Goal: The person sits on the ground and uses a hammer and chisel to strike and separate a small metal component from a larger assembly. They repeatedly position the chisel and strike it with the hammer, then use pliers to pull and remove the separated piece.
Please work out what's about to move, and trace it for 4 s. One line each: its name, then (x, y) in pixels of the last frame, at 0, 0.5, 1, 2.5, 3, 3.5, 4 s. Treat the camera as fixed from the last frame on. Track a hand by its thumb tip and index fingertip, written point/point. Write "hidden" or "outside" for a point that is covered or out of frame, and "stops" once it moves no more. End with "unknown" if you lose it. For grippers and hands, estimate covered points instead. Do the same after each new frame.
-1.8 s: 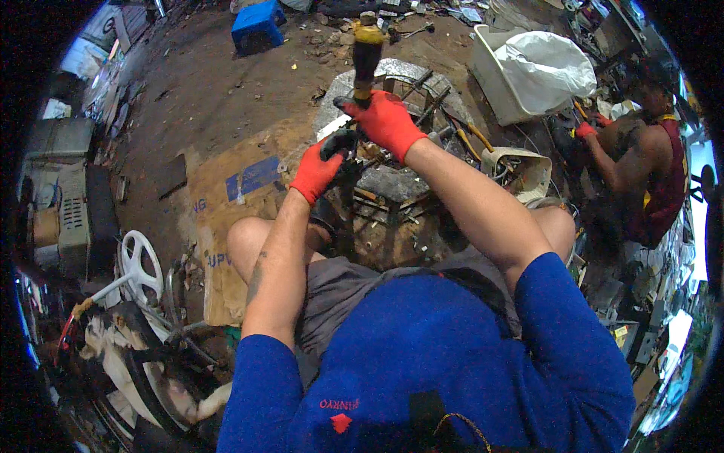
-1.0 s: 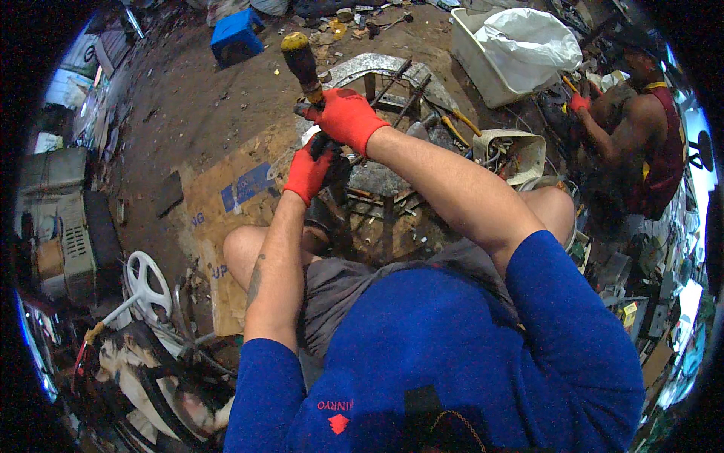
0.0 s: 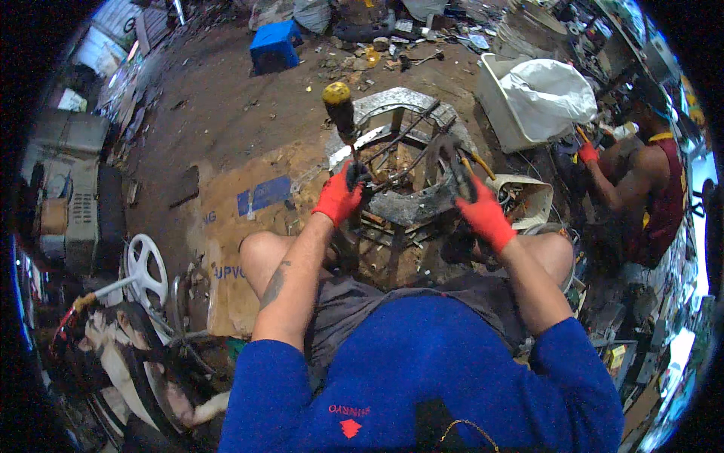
yellow and black handled screwdriver: (347, 134) (368, 141) (351, 129) (326, 115) (341, 123) (357, 129) (369, 136)
claw hammer: (458, 173) (395, 117) (487, 91) (454, 212) (454, 212) (446, 197) (500, 74)
right hand: (458, 196)/(468, 167) (434, 138)/(418, 94) (450, 105)/(451, 60) (360, 198)/(376, 178) (376, 198)/(388, 177) (442, 209)/(446, 183) (468, 88)/(471, 42)

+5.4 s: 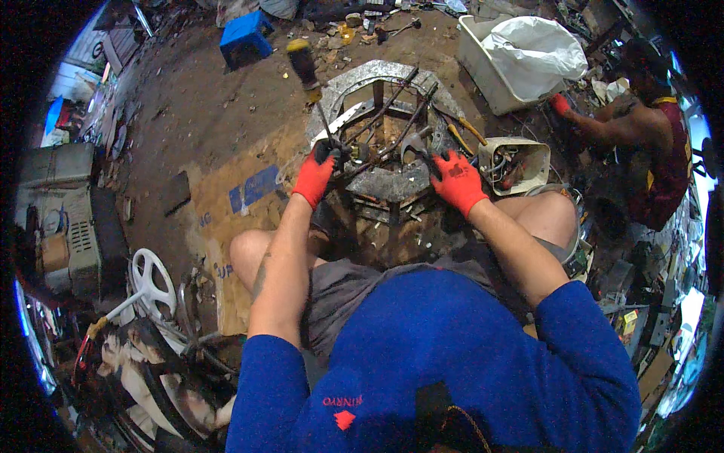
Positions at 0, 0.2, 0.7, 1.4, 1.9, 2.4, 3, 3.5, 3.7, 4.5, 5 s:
yellow and black handled screwdriver: (312, 93) (328, 86) (455, 163) (417, 157) (416, 166) (423, 165) (462, 146) (494, 178) (497, 187) (417, 193) (430, 184)
claw hammer: (436, 169) (436, 164) (465, 178) stops
small metal component with copper coil: (338, 160) (338, 157) (398, 199) hidden hidden hidden (357, 181) (411, 205) (412, 204) (395, 217) (395, 203)
left hand: (332, 154)/(330, 145) (334, 156)/(334, 146) (394, 211)/(396, 187) (355, 165)/(353, 139) (359, 157)/(363, 142) (346, 160)/(355, 139) (375, 194)/(350, 160) (416, 213)/(401, 177) (415, 207)/(394, 178) (395, 209)/(389, 205) (401, 211)/(390, 201)
right hand: (434, 177)/(435, 154) (433, 172)/(434, 148) (402, 176)/(392, 169) (419, 191)/(414, 177) (418, 199)/(417, 186) (415, 200)/(410, 188) (438, 184)/(433, 168) (459, 193)/(462, 177) (461, 200)/(463, 184) (407, 217)/(410, 207) (412, 205)/(414, 191)

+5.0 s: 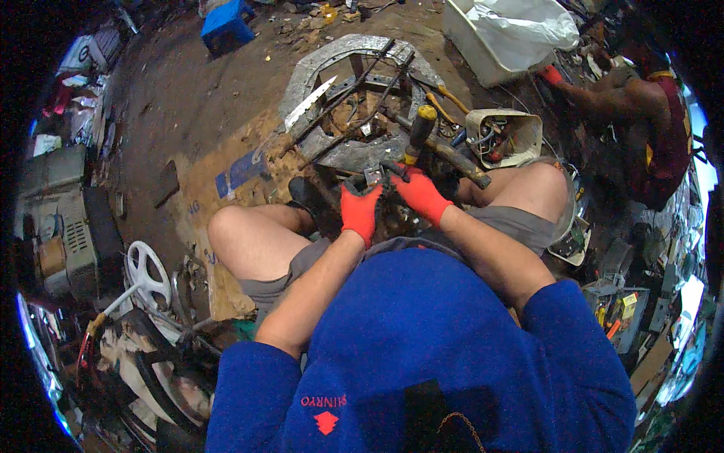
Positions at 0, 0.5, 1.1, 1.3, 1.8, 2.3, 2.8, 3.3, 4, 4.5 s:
yellow and black handled screwdriver: (409, 156) (411, 159) (447, 144) (424, 136) (412, 130) (395, 127) (394, 132) (395, 140) (395, 134) (401, 134)
claw hammer: (443, 151) (443, 151) (443, 151) (443, 151) (443, 151) (443, 151) (443, 151) (423, 131) (525, 96) (619, 80)
left hand: (378, 186)/(367, 176) (388, 193)/(356, 171) (390, 192)/(365, 158) (393, 193)/(374, 156) (393, 189)/(379, 160) (400, 181)/(376, 155) (388, 175)/(379, 159) stops
right hand: (390, 178)/(394, 165) (389, 178)/(391, 164) (405, 160)/(406, 141) (389, 151)/(390, 139) (381, 157)/(377, 140) (374, 155)/(376, 142) (382, 164)/(386, 135) (429, 152)/(438, 118) (525, 186)/(543, 133) (540, 182)/(553, 139)

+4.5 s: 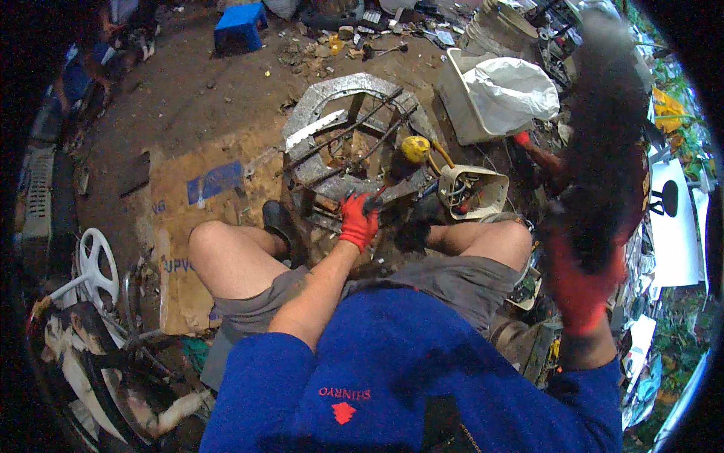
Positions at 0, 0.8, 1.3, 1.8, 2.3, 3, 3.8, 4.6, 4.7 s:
yellow and black handled screwdriver: (391, 177) (402, 168) (401, 179) (393, 169) (291, 105) (380, 156) (387, 182) (423, 181) (407, 170)
claw hammer: (600, 164) (548, 171) (493, 181) (560, 133) (413, 181) (440, 195) stops
small metal component with copper coil: hidden hidden hidden hidden (334, 199) (355, 201) (357, 210) (386, 208) (376, 206)
left hand: (375, 211)/(369, 195) (377, 211)/(372, 194) (381, 206)/(376, 189) (375, 210)/(371, 195) (341, 196)/(343, 199) (358, 209)/(353, 196) (373, 224)/(350, 190) (383, 220)/(371, 194) (382, 219)/(371, 194)
right hand: (534, 229)/(550, 199) (531, 231)/(550, 201) (508, 233)/(516, 203) (526, 197)/(544, 160) (415, 205)/(421, 179) (385, 194)/(388, 169) (372, 203)/(373, 188) (402, 179)/(392, 178) (398, 172)/(385, 173)

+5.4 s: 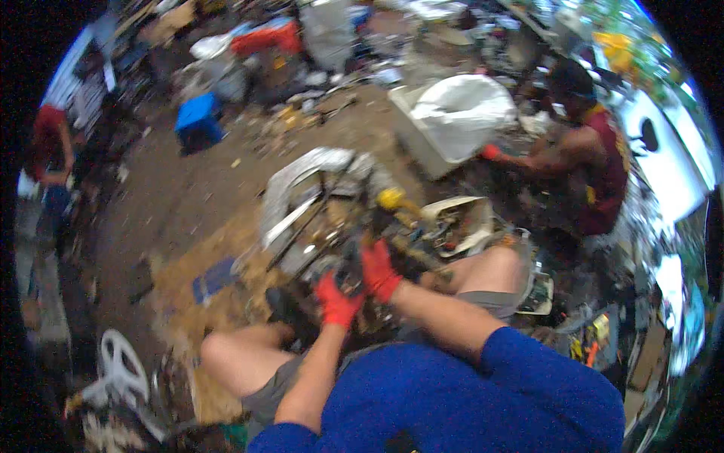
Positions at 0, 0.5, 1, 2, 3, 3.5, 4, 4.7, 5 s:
yellow and black handled screwdriver: (374, 230) (342, 250) (343, 244) (374, 243) (379, 232) (417, 262) (430, 253) (405, 220) (359, 204)
small metal component with copper coil: (348, 281) hidden hidden (341, 286) (362, 322) (358, 332) (363, 329) (355, 311) (342, 307)
left hand: (369, 288)/(338, 268) (353, 286)/(340, 274) (359, 285)/(342, 269) (355, 289)/(329, 269) (382, 335)/(372, 308) (376, 334)/(366, 315) (381, 336)/(373, 316) (369, 317)/(351, 296) (329, 292)/(331, 284)
right hand: (365, 245)/(359, 244) (331, 256)/(330, 248) (330, 261)/(329, 255) (357, 242)/(351, 251) (360, 255)/(359, 272) (390, 258)/(378, 280) (396, 267)/(386, 282) (378, 239)/(370, 247) (367, 245)/(365, 236)

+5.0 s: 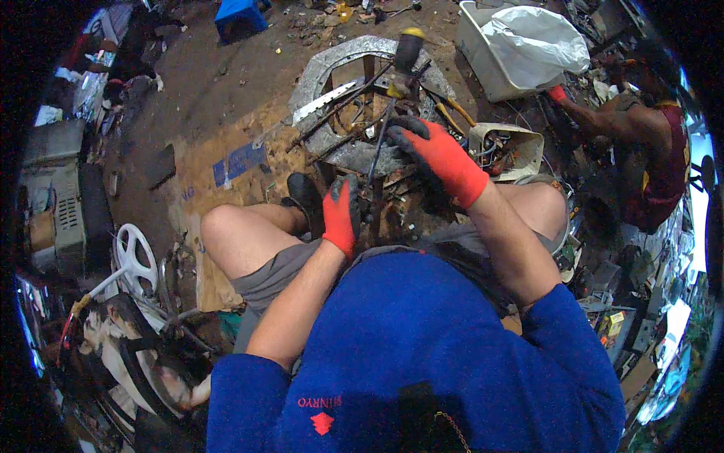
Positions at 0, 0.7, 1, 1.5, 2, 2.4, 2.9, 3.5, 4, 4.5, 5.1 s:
yellow and black handled screwdriver: (397, 88) (365, 95) (365, 95) (365, 95) (365, 95) (365, 95) (365, 95) (365, 95) (365, 95) (370, 104) (410, 72)
claw hammer: (421, 122) (446, 151) (419, 168) (395, 187) (394, 181) (392, 175) (401, 181) (429, 148) (440, 136) (462, 154) (462, 154)
small metal component with copper coil: (362, 202) (351, 181) (351, 177) (355, 178) (356, 176) (352, 176) (355, 170) (344, 179) (341, 186) (362, 190) (369, 185)
left hand: (350, 182)/(353, 176) (331, 172)/(325, 173) (330, 165)/(334, 175) (332, 169)/(335, 174) (333, 167)/(336, 175) (332, 163)/(338, 172) (325, 169)/(340, 171) (321, 176)/(331, 179) (325, 173)/(339, 174) (370, 202)/(362, 181) (378, 193)/(357, 167)
right hand: (400, 132)/(399, 124) (441, 181)/(458, 154) (424, 198)/(437, 168) (405, 204)/(414, 172) (405, 202)/(417, 173) (400, 191)/(413, 162) (400, 200)/(413, 172) (435, 165)/(451, 145) (441, 151)/(451, 128) (366, 155)/(382, 144) (397, 141)/(401, 121)

